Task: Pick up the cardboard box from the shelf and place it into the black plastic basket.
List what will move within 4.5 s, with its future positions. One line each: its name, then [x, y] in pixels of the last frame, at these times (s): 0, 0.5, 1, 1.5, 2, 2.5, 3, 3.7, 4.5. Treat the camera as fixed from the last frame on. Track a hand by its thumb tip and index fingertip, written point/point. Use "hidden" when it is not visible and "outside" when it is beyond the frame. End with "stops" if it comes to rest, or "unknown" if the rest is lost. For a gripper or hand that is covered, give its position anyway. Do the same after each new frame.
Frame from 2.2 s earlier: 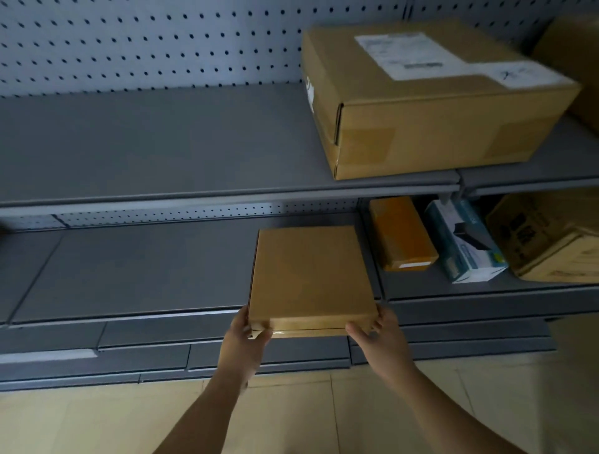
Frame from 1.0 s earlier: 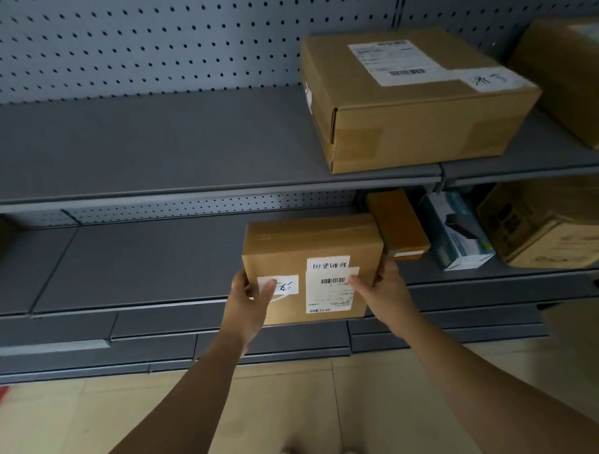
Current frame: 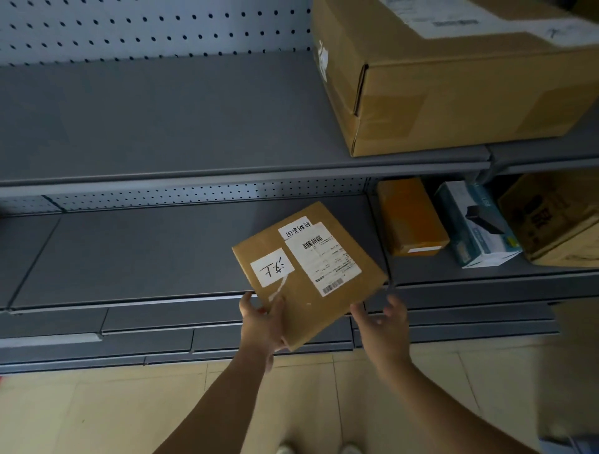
square cardboard box with white labels: [310, 272] [312, 261] [319, 256] [326, 268] [327, 274] [331, 304] [360, 356] [439, 328] [384, 241]
left hand: [279, 296]/[253, 290] [261, 271]/[240, 265] [328, 318]/[301, 314] [270, 267]/[266, 272] [266, 279]/[272, 283] [248, 327]/[252, 315] [227, 418]/[237, 361] [175, 408]/[204, 305] [42, 366]/[112, 250]
right hand: [350, 303]/[386, 293] [342, 289]/[351, 263] [339, 282]/[360, 277] [376, 268]/[374, 272] [384, 276]/[373, 281] [414, 314]/[406, 306] [489, 367]/[475, 341] outside outside

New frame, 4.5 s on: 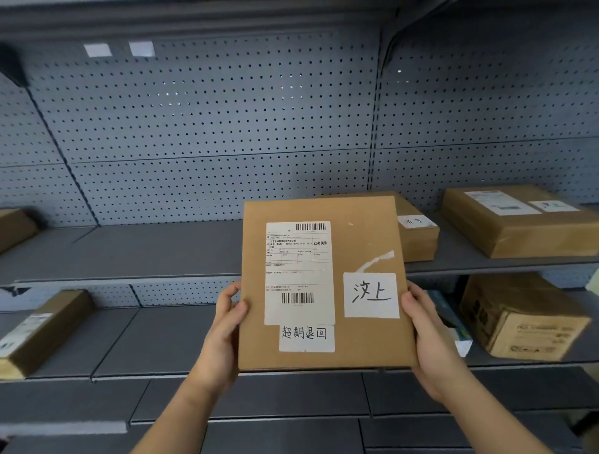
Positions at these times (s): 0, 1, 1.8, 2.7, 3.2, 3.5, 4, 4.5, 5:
square cardboard box with white labels: [325, 283] outside outside outside outside outside outside outside outside
left hand: [248, 305]/[254, 288] outside outside outside outside outside outside outside outside
right hand: [404, 291]/[398, 279] outside outside outside outside outside outside outside outside

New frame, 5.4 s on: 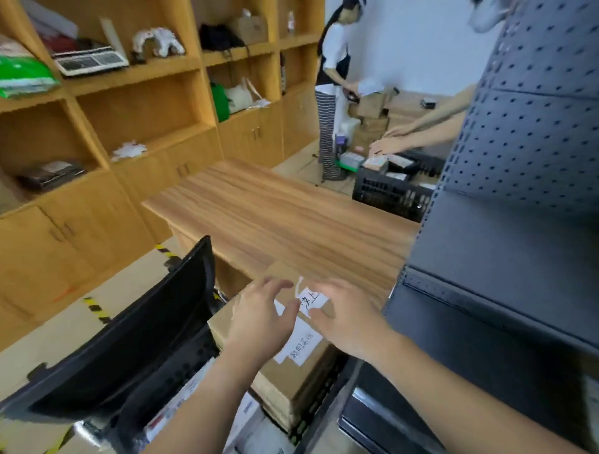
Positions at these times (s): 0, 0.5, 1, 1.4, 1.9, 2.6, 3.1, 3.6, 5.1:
left hand: [296, 298]/[294, 284] outside unknown
right hand: [310, 304]/[306, 284] outside unknown

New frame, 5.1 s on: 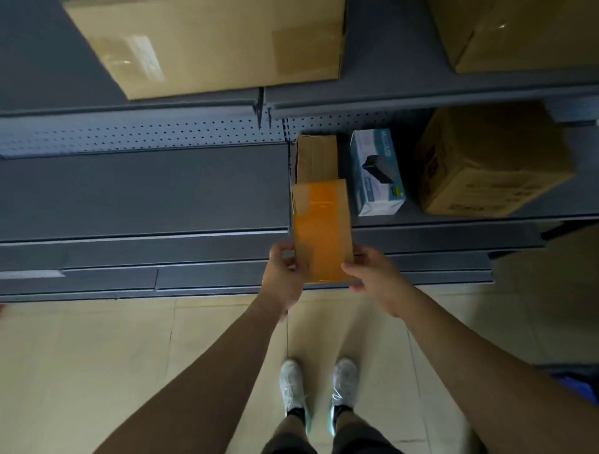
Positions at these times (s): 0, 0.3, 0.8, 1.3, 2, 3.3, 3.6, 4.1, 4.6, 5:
small flat cardboard box with orange tape: [322, 231] [326, 237] [330, 242] [326, 247] [327, 262] [343, 213] [348, 213] [373, 209] [311, 158] outside
left hand: [302, 263]/[296, 247] [311, 272]/[307, 245] [311, 261]/[330, 259] [307, 268]/[321, 265] [281, 238]/[281, 224] [320, 246]/[301, 209] [322, 248]/[303, 206] [311, 237]/[312, 217] [190, 240]/[171, 204] outside
right hand: [340, 265]/[345, 248] [341, 280]/[346, 251] [338, 264]/[336, 251] [341, 273]/[355, 249] [364, 265]/[365, 240] [366, 246]/[390, 211] [371, 247]/[395, 214] [413, 246]/[432, 206] [399, 198]/[382, 124] outside

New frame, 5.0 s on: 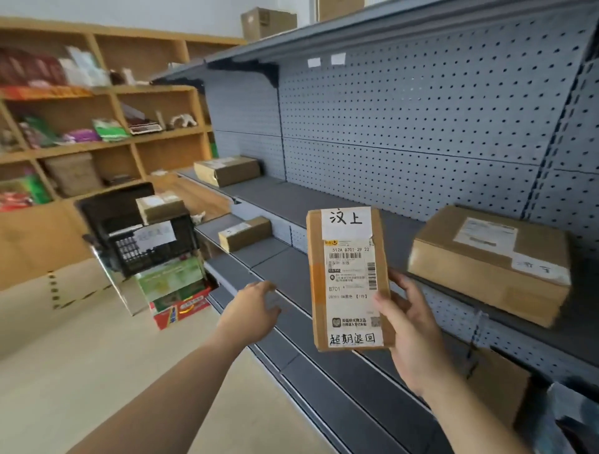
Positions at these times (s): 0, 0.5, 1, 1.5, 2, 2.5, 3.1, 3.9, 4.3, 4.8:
small flat cardboard box with orange tape: [349, 279] [175, 235] [134, 211] [123, 203] [118, 198] [117, 206] [114, 218] [120, 231] [125, 238] [128, 242]
left hand: [278, 306]/[274, 286] [129, 275]/[124, 263] [105, 247]/[100, 239] [92, 227]/[87, 222] [92, 214]/[91, 212] [94, 200]/[98, 204] [104, 219]/[101, 221] [116, 229]/[113, 224] [117, 236]/[119, 240] [117, 243]/[114, 242]
right hand: [377, 296]/[380, 274] [194, 241]/[197, 226] [148, 213]/[152, 204] [134, 201]/[136, 196] [125, 198]/[128, 194] [125, 204]/[125, 201] [116, 220]/[117, 215] [129, 233]/[122, 231] [131, 236]/[124, 235] [134, 242]/[132, 245]

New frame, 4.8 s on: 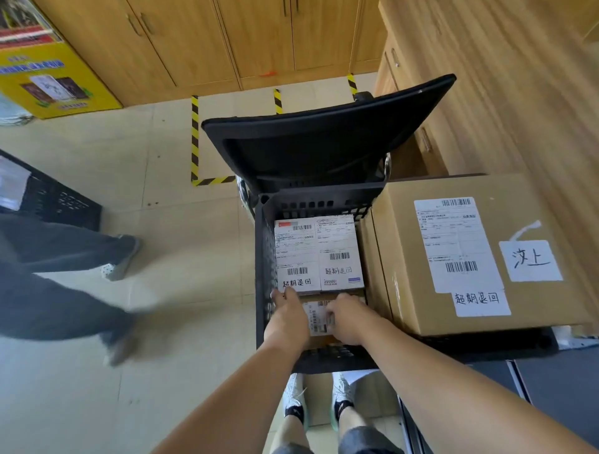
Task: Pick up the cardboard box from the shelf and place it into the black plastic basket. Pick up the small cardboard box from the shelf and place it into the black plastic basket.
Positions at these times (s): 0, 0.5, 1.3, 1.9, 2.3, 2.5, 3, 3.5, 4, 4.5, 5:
left hand: [293, 322]/[286, 296] [314, 328]/[310, 325] [318, 131]/[315, 86] unknown
right hand: [332, 326]/[324, 317] [331, 325]/[331, 318] [382, 127]/[386, 79] unknown

